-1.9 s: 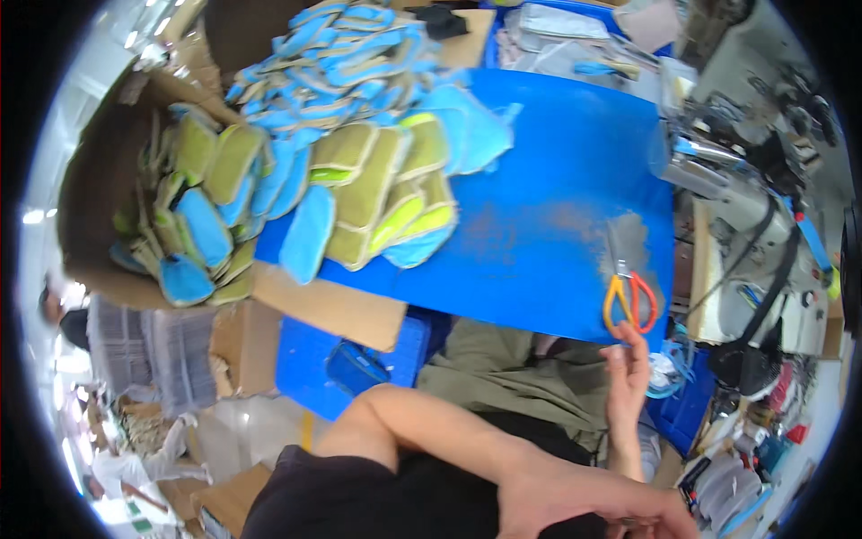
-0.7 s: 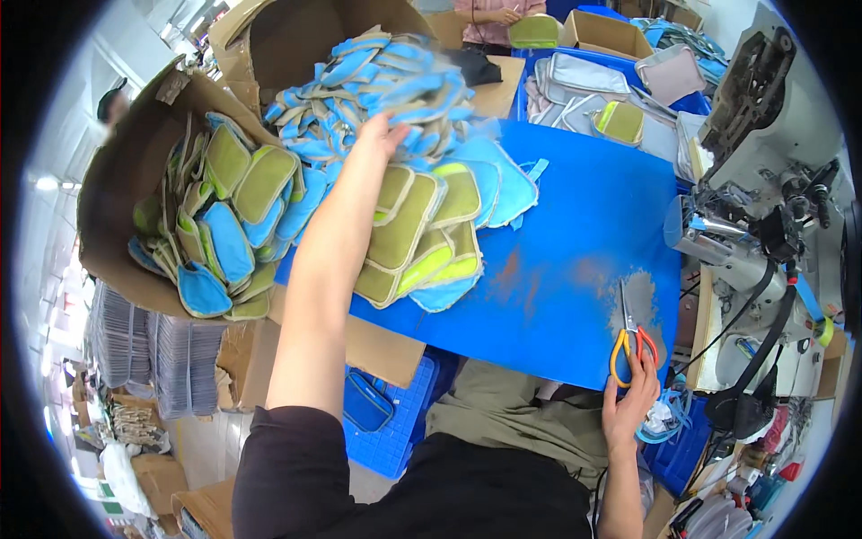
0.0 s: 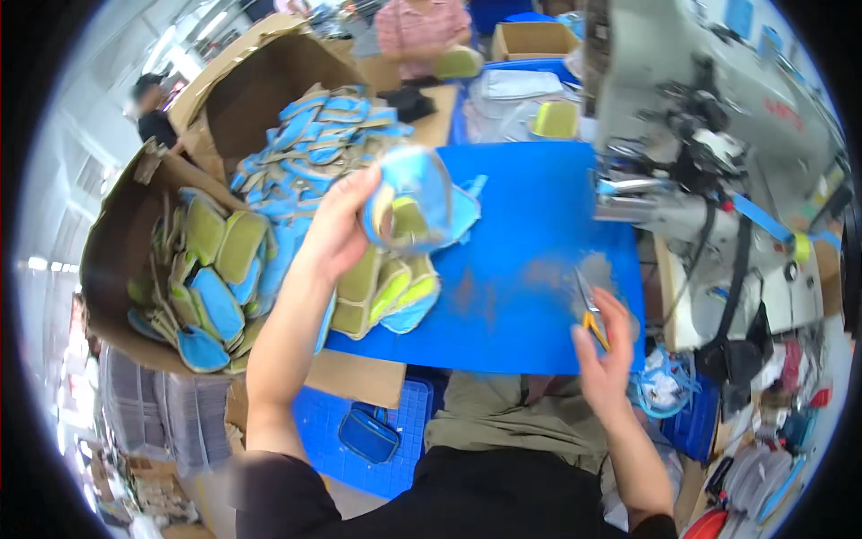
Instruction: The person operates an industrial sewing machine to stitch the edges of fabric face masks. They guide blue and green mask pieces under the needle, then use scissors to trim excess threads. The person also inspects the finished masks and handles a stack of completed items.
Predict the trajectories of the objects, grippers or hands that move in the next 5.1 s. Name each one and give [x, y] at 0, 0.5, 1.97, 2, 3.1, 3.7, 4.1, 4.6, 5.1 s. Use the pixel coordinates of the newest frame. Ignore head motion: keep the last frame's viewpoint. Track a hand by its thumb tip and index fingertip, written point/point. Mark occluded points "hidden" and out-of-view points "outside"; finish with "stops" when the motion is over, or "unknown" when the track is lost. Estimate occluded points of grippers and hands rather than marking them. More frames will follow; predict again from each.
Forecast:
blue and tan zippered fabric loop: [408, 199] [510, 302] [524, 327] [524, 332] [530, 346] [506, 310] [496, 317] [502, 319] [514, 341]
left hand: [370, 172]/[391, 182] [403, 227]/[443, 210] [514, 292]/[543, 282] [518, 302]/[545, 288] [462, 256]/[492, 279] [465, 234]/[494, 235] [423, 218]/[444, 212] [437, 244]/[473, 245] [493, 310]/[520, 305]
right hand: [575, 334]/[592, 298] [579, 348]/[550, 351] [515, 389]/[506, 375] [512, 386]/[503, 376] [511, 387]/[518, 385] [490, 401]/[495, 396] [532, 405]/[544, 401] [546, 373]/[552, 375] [524, 369]/[530, 358]

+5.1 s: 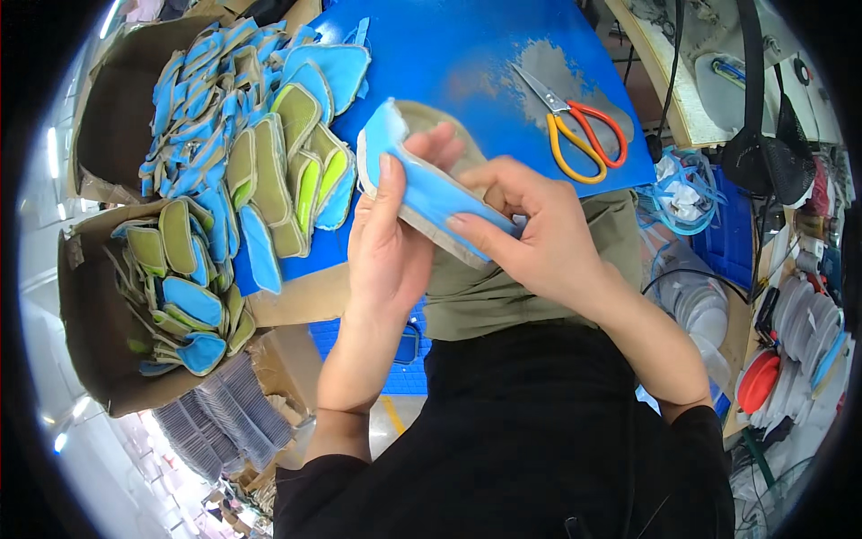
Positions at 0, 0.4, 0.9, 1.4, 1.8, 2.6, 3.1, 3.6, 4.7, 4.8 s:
blue and tan zippered fabric loop: [434, 186] [440, 184] [436, 188] [438, 187] [438, 188] [402, 275] [388, 430] [448, 368] [448, 174] [450, 179]
green mesh fabric panel: [269, 171] [269, 171] [269, 171] [269, 171] [269, 171] [228, 234] [350, 335] [386, 191] [469, 129] [465, 130]
left hand: [377, 156]/[427, 133] [378, 154]/[408, 124] [432, 164]/[387, 120] [424, 145]/[407, 109] [367, 191]/[384, 182] [198, 291]/[196, 274] [334, 369]/[331, 345] [376, 324]/[431, 282] [436, 158]/[424, 141] [428, 151]/[414, 137]
right hand: [464, 222]/[470, 202] [478, 222]/[496, 204] [476, 206]/[480, 206] [488, 199]/[496, 201] [487, 197]/[498, 193] [453, 312]/[430, 314] [456, 427]/[436, 428] [505, 338]/[505, 349] [511, 183]/[519, 172] [514, 184]/[525, 172]

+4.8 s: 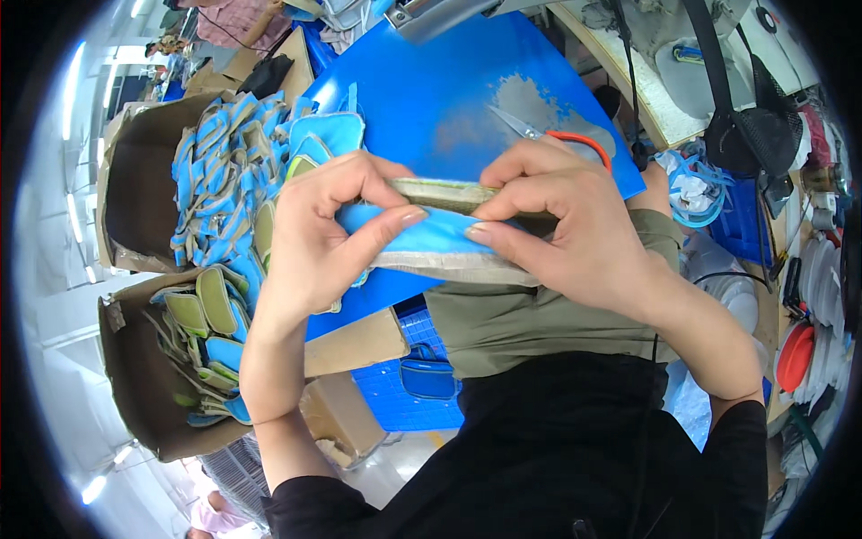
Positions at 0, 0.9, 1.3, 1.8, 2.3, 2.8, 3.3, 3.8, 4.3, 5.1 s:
blue and tan zippered fabric loop: [434, 243] [444, 248] [437, 251] [434, 252] [428, 245] [389, 135] [380, 108] [378, 108] [390, 66] [358, 66]
green mesh fabric panel: [444, 194] [447, 210] [440, 214] [437, 217] [432, 205] [519, 169] [500, 145] [491, 145] [470, 111] [444, 98]
left hand: [413, 221]/[399, 213] [417, 232]/[397, 226] [411, 233]/[389, 234] [407, 241]/[386, 243] [400, 219]/[368, 221] [367, 60]/[354, 42] [364, 40]/[377, 4] [353, 30]/outside outside [364, 78]/[337, 65]
right hand: [488, 238]/[497, 224] [497, 229]/[517, 221] [487, 229]/[516, 220] [487, 230]/[518, 224] [482, 240]/[475, 221] [427, 91]/[424, 96] [412, 52]/[405, 59] [401, 39]/[393, 49] [424, 14]/[422, 25] [411, 30]/[409, 41]

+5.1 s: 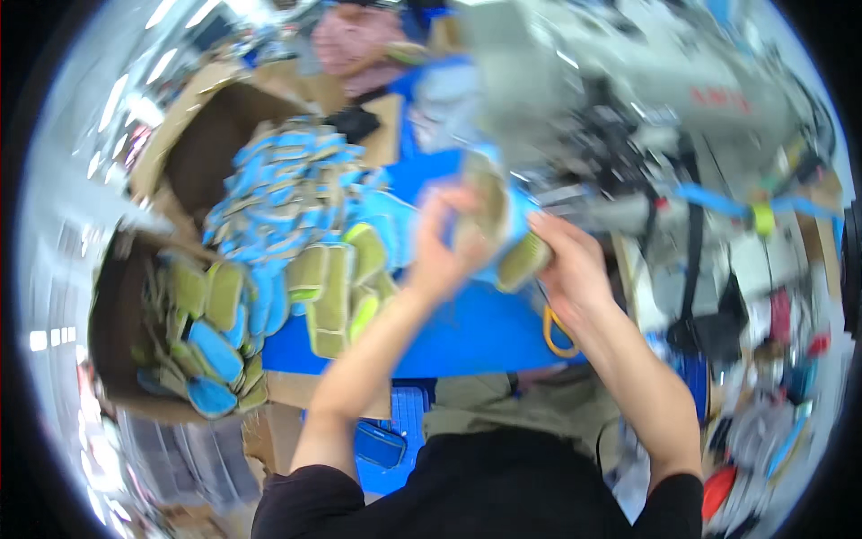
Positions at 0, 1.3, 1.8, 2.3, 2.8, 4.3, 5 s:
blue and tan zippered fabric loop: [488, 216] [512, 293] [516, 289] [512, 283] [517, 243] [511, 243] [507, 247]
green mesh fabric panel: [523, 260] [550, 254] [549, 254] [541, 251] hidden hidden [535, 228]
left hand: [488, 226]/[472, 202] [527, 257]/[529, 245] [518, 227]/[533, 212] [518, 260]/[531, 238] [528, 275]/[550, 255] [524, 245]/[536, 231] [520, 234]/[523, 214]
right hand: [536, 219]/[525, 216] [514, 343]/[519, 356] [519, 345]/[536, 369] [550, 303]/[550, 295] [531, 264]/[537, 249] [524, 243]/[537, 235] [526, 243]/[535, 234]

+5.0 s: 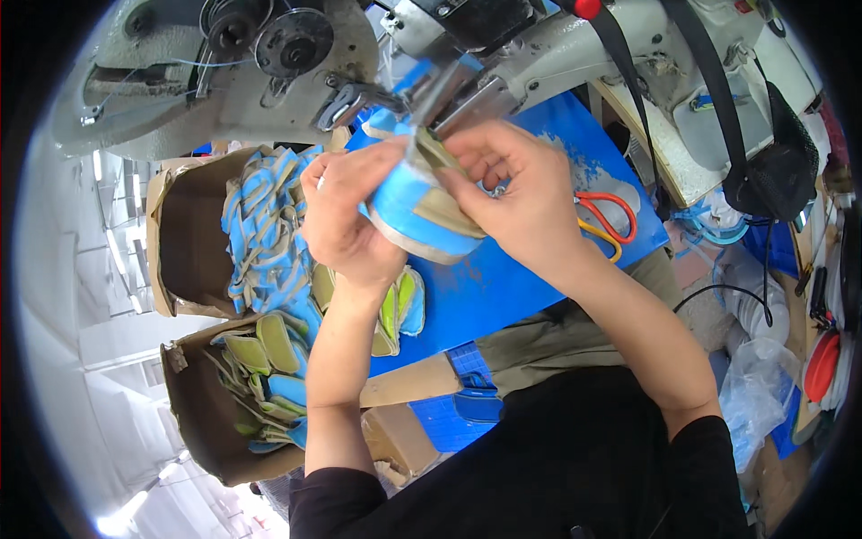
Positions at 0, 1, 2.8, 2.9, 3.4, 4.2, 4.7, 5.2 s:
blue and tan zippered fabric loop: [418, 199] [437, 204] [435, 193] [426, 190] [390, 196] [416, 205] [440, 198] [435, 188]
green mesh fabric panel: [442, 155] hidden hidden [456, 165] [445, 177] [447, 167] hidden hidden
left hand: [419, 178]/[397, 156] [438, 192]/[424, 165] [427, 185]/[425, 139] [429, 182]/[416, 140] [416, 181]/[412, 136] [423, 185]/[424, 134] [425, 187]/[432, 137] [427, 184]/[425, 148]
right hand: [450, 175]/[456, 157] [468, 198]/[462, 172] [467, 181]/[456, 165] [456, 175]/[451, 162] [440, 170]/[431, 156] [442, 170]/[438, 161] [460, 175]/[447, 163] [454, 165]/[444, 146]

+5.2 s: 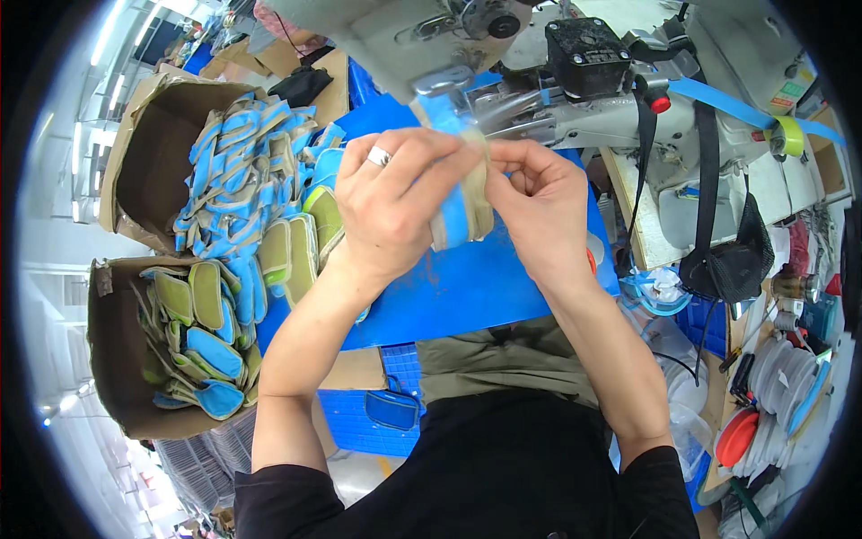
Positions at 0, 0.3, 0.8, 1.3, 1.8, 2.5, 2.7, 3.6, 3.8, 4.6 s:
blue and tan zippered fabric loop: [458, 186] [461, 190] [463, 188] [448, 169] [447, 172] [459, 189] [461, 194] [467, 205] [463, 202] [456, 200]
green mesh fabric panel: hidden hidden hidden [488, 189] [492, 201] [497, 217] [498, 222] [513, 246] [512, 236] [506, 216]
left hand: [453, 180]/[471, 147] [454, 183]/[469, 153] [456, 168]/[481, 141] [446, 145]/[452, 134] [467, 160]/[457, 135] [475, 150]/[457, 122] [477, 143]/[454, 111] [493, 152]/[458, 108] [487, 137]/[453, 96] [486, 187]/[486, 173]
right hand: [480, 172]/[476, 152] [481, 178]/[477, 154] [479, 163]/[487, 142] [468, 179]/[486, 164] [469, 178]/[482, 166] [481, 182]/[488, 172] [482, 180]/[485, 167] [496, 185]/[492, 170] [494, 190]/[490, 178] [503, 247]/[503, 226]

